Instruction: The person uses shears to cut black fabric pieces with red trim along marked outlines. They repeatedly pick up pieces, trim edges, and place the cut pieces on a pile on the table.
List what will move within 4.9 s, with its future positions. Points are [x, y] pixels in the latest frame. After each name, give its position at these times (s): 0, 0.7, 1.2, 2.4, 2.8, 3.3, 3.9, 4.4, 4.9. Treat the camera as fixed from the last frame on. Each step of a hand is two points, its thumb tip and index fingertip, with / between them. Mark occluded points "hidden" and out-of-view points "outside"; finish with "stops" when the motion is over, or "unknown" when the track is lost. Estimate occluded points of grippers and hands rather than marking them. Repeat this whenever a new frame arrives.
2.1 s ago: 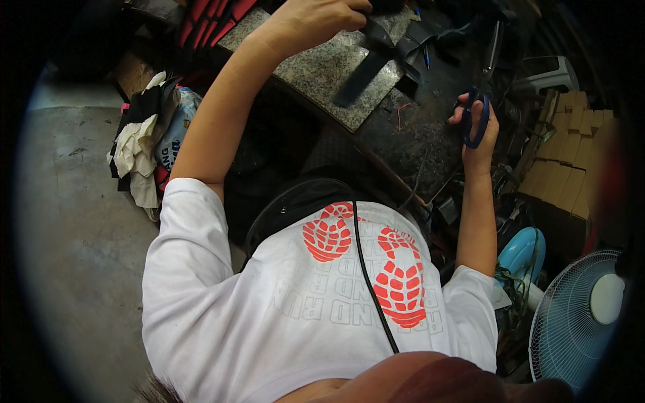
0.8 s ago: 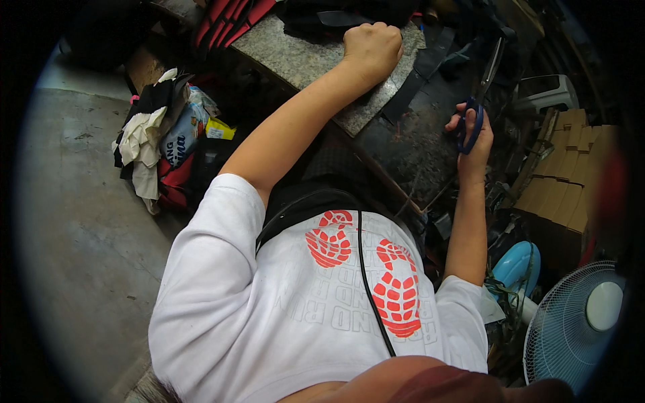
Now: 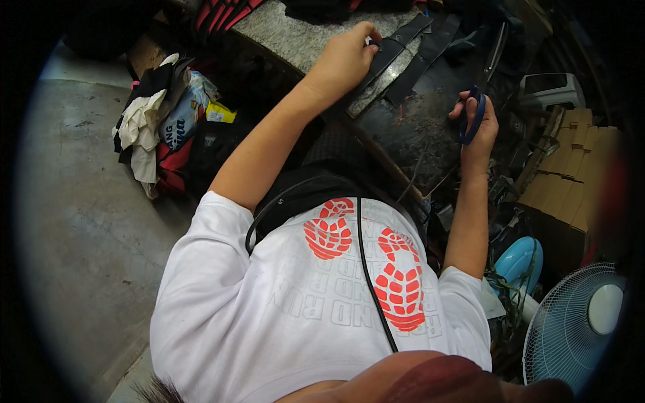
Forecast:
blue-handled shears: [481, 87] [438, 78] [494, 115] [479, 116] [468, 107] [477, 109] [468, 108] [449, 108] [471, 102]
black fabric strip: [388, 52] [406, 90] [409, 91] [434, 105] [432, 50] [357, 76] [387, 22] stops
black fabric strip: [423, 58] [423, 58] [423, 58] [423, 58] [423, 58] [423, 58] [431, 54] [425, 67] [444, 85]
left hand: [376, 51]/[375, 35] [413, 85]/[398, 70] [415, 89]/[413, 77] [429, 129]/[428, 79] [421, 48]/[423, 27] [398, 22]/[388, 6] [437, 42]/[435, 35] [420, 62]/[422, 47] [435, 80]/[441, 63]
right hand: [470, 96]/[461, 94] [403, 98]/[420, 86] [463, 123]/[479, 117] [432, 138]/[448, 128] [428, 129]/[443, 120] [440, 120]/[453, 117] [465, 131]/[442, 132] [479, 129]/[428, 142] [482, 124]/[447, 131]

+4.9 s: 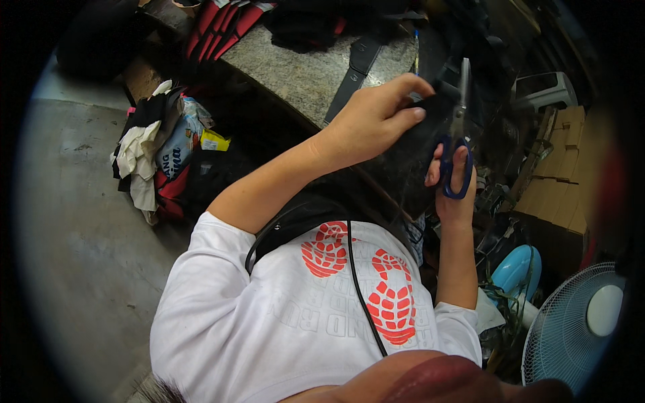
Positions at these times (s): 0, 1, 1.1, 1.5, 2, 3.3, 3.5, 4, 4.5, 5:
blue-handled shears: [458, 123] [480, 145] [481, 145] [454, 127] [440, 125] [455, 109] [420, 45] [489, 59] [509, 76] [539, 51]
black fabric strip: [428, 111] [455, 105] [452, 105] [422, 83] [411, 97] [315, 73] [311, 53] [356, 72] [365, 49] [365, 49]
black fabric strip: hidden hidden hidden hidden hidden [414, 99] [414, 99] [460, 90] [473, 90] [445, 37]
left hand: [419, 106]/[425, 87] [460, 93]/[455, 72] [456, 89]/[454, 68] [413, 85]/[429, 58] [404, 105]/[408, 68] [288, 72]/[304, 6] [273, 54]/outside [366, 45]/[383, 27] [455, 76]/[468, 74] [479, 16]/[474, 25]
right hand: [469, 146]/[435, 153] [486, 166]/[450, 156] [486, 166]/[450, 156] [472, 149]/[431, 159] [463, 146]/[420, 162] [448, 140]/[432, 135] [417, 73]/[435, 59] [475, 70]/[492, 71] [482, 78]/[497, 85] [512, 48]/[517, 47]

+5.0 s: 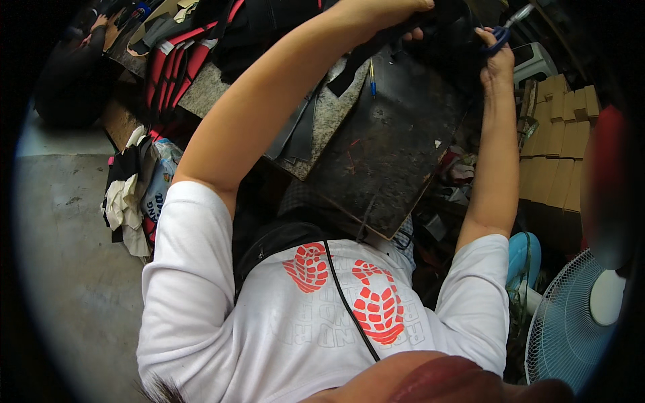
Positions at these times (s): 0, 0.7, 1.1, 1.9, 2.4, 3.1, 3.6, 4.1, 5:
blue-handled shears: [506, 27] [445, 72] [392, 141] [429, 114] [433, 114] [453, 43] [425, 96] [403, 121] [463, 76]
black fabric strip: [388, 40] [336, 100] [332, 103] [296, 100] [312, 154] [305, 144] [305, 144] [305, 144] hidden
black fabric strip: hidden hidden hidden [362, 112] [362, 112] [378, 109] [370, 88] [372, 92] [300, 151]
left hand: [429, 5]/[425, 16] [338, 79]/[340, 66] [335, 78]/[337, 71] [305, 52]/[297, 36] [340, 99]/[342, 72] [380, 84]/[369, 76] [364, 67]/[370, 52] [363, 84]/[366, 51] [366, 75]/[360, 56]
right hand: [476, 29]/[482, 27] [430, 95]/[441, 95] [436, 153]/[397, 183] [448, 143]/[411, 143] [451, 139]/[415, 142] [444, 53]/[432, 58] [450, 109]/[413, 128] [437, 132]/[396, 155] [442, 97]/[462, 92]

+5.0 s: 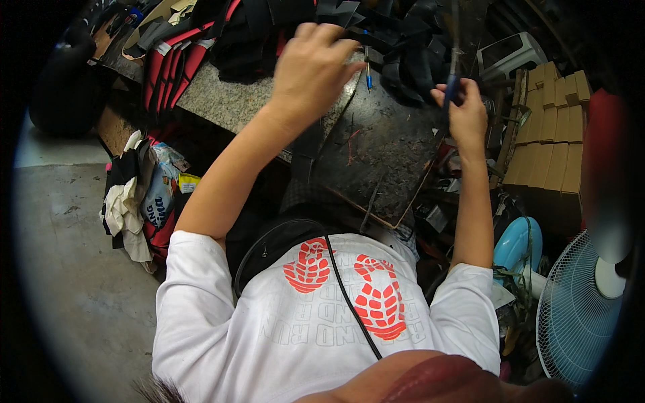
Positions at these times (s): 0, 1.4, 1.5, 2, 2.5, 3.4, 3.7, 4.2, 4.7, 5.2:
blue-handled shears: [453, 65] [450, 118] [445, 125] [404, 140] [397, 134] [390, 147] [390, 121] [384, 122] [385, 70] [444, 34]
black fabric strip: hidden [387, 89] [385, 84] [360, 50] [348, 49] [337, 74] [354, 96] [329, 79] [290, 87] [389, 104]
left hand: [359, 68]/[353, 50] [370, 90]/[385, 82] [370, 74]/[375, 68] [346, 34]/[341, 41] [329, 43]/[323, 36] [328, 71]/[328, 51] [347, 101]/[347, 82] [323, 74]/[311, 50] [278, 62]/[282, 23] [383, 102]/[384, 74]
right hand: [434, 87]/[453, 82] [466, 140]/[433, 152] [465, 148]/[432, 158] [436, 163]/[395, 179] [422, 154]/[388, 172] [431, 163]/[388, 186] [436, 138]/[380, 165] [419, 138]/[385, 163] [383, 94]/[381, 91] [433, 40]/[432, 45]

